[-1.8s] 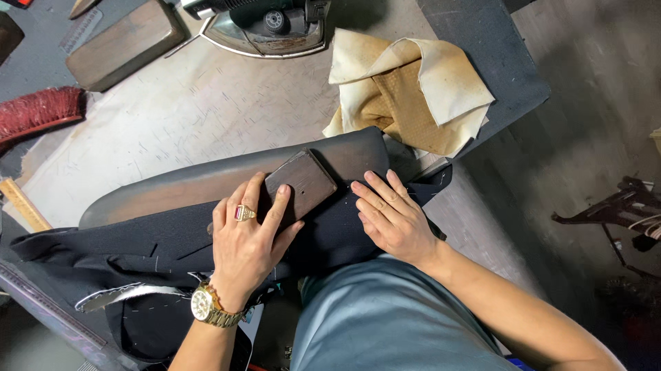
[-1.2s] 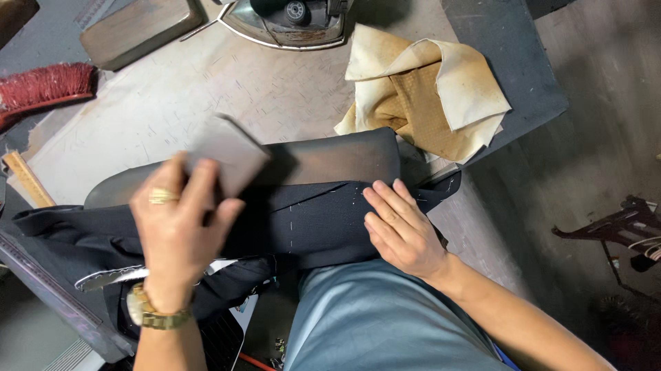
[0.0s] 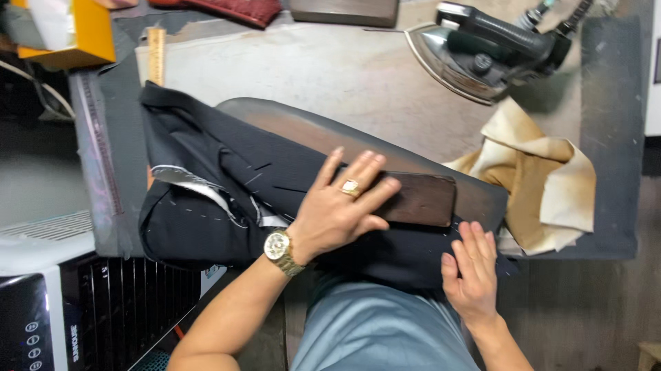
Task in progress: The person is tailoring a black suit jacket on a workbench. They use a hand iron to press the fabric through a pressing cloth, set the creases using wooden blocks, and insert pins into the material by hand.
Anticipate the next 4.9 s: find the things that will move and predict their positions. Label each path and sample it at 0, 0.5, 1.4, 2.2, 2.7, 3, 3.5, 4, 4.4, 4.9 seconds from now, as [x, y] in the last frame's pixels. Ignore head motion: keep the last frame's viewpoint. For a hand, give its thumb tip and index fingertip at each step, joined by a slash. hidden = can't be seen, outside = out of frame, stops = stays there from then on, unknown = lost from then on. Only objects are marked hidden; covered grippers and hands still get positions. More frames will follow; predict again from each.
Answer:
dark wooden pressing block with small hole: [403, 199] [396, 192] [391, 193] [334, 81] [321, 52] stops
black suit jacket: [274, 201] [274, 201] [274, 201] [274, 201] [274, 201] [283, 202] [299, 214] [321, 230] [319, 231] [305, 214]
left hand: [389, 229]/[400, 185] [219, 145]/[218, 127] [403, 217]/[417, 194] [360, 118]/[371, 86] [284, 95]/[297, 72] [254, 106]/[260, 92] [242, 73]/[216, 91] [245, 124]/[243, 118] [181, 150]/[178, 179] [235, 70]/[208, 86]
right hand: [446, 256]/[451, 242] [449, 256]/[454, 241] [454, 256]/[458, 241] [463, 262]/[474, 248] [473, 234]/[504, 226] [433, 230]/[460, 218] [552, 306]/[550, 309] [485, 244]/[500, 239] [492, 242]/[484, 242] [517, 240]/[514, 237]

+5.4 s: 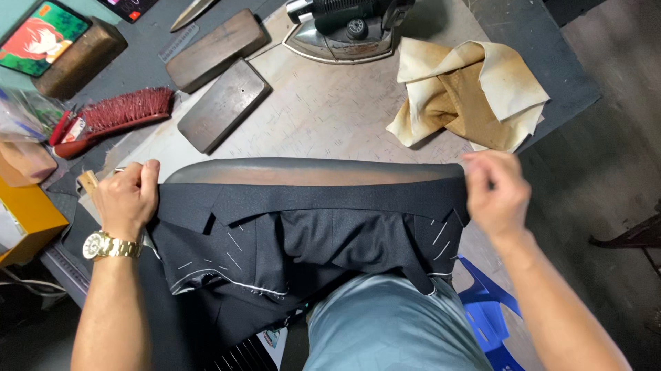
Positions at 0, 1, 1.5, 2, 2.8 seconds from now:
black suit jacket: [294, 247] [308, 228] stops
small water dauber: hidden hidden hidden [277, 158] [351, 191]
left hand: [154, 163]/[144, 194] outside outside [287, 156]/[273, 166] [337, 199]/[328, 205]
right hand: [479, 158]/[470, 160] [380, 157]/[394, 140] [381, 151]/[395, 133] [373, 217]/[378, 212] [382, 224]/[377, 209]

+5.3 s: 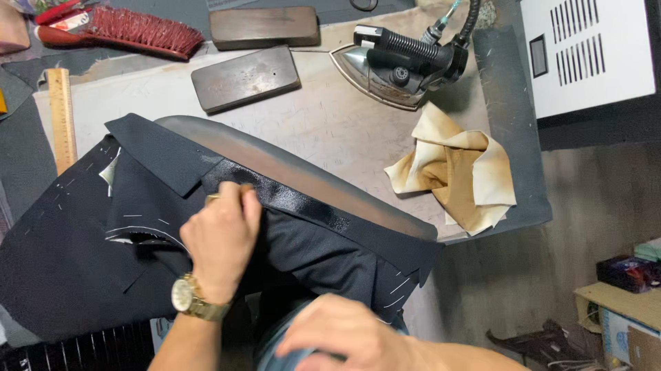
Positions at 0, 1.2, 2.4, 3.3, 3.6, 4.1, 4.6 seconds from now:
black suit jacket: [243, 232] [243, 232] [243, 232] [243, 232] [243, 232] [243, 232] [215, 239]
small water dauber: [246, 189] [352, 220] [196, 165] [208, 181] [181, 185] hidden hidden
left hand: [253, 192]/[242, 206] [350, 220]/[338, 230] [190, 166]/[179, 172] [208, 182]/[195, 192] [186, 188]/[174, 200] [143, 163]/[136, 172] [110, 112]/[107, 127]

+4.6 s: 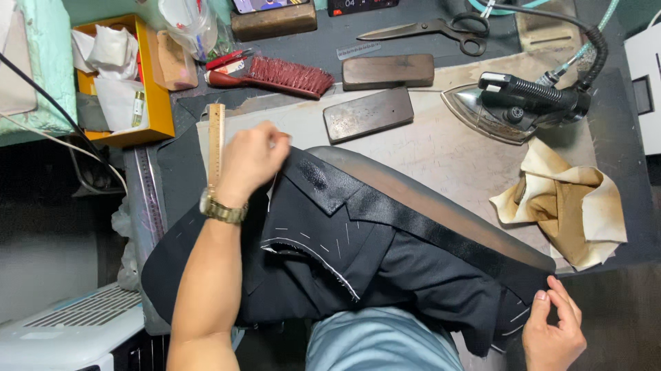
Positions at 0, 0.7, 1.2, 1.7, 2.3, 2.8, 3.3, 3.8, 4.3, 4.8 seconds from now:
black suit jacket: [341, 247] [334, 248] [337, 247] [342, 251] [352, 252] [352, 252] [340, 240] [314, 239] [322, 243] [340, 232]
left hand: [276, 135]/[270, 147] [296, 175]/[292, 179] [264, 143]/[258, 153] [279, 146]/[275, 153] [275, 89]/[271, 104] outside [362, 126]/[352, 127] [292, 108]/[285, 123] [291, 100]/[276, 113] [317, 105]/[302, 116]
right hand: [543, 288]/[542, 287] [543, 286]/[541, 286] [544, 285]/[543, 286] [546, 285]/[545, 286] [543, 283]/[541, 284] [549, 284]/[548, 280] [597, 272]/[590, 264] [570, 253]/[559, 276] [563, 256]/[554, 275] [576, 257]/[567, 269]

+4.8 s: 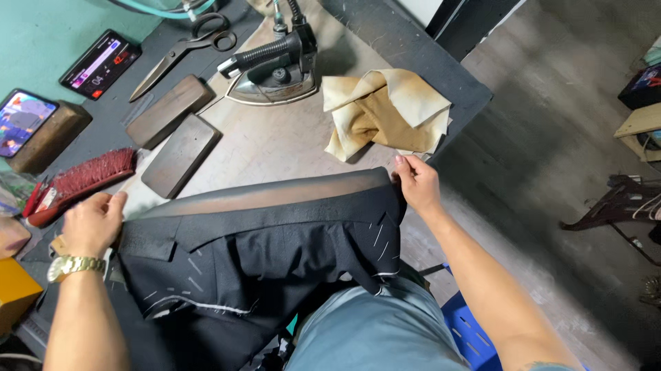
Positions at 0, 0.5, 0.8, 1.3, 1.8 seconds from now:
scorched cream pressing cloth: [385, 113] [377, 117] [381, 100] [314, 122] [292, 199]
left hand: [121, 192]/[122, 207] [332, 106]/[327, 98] [309, 72]/[311, 79] [267, 141]/[241, 74] [193, 220]/[200, 212]
right hand: [401, 158]/[404, 171] [378, 89]/[393, 67] [445, 53]/[431, 44] [395, 133]/[386, 117] [409, 202]/[406, 204]

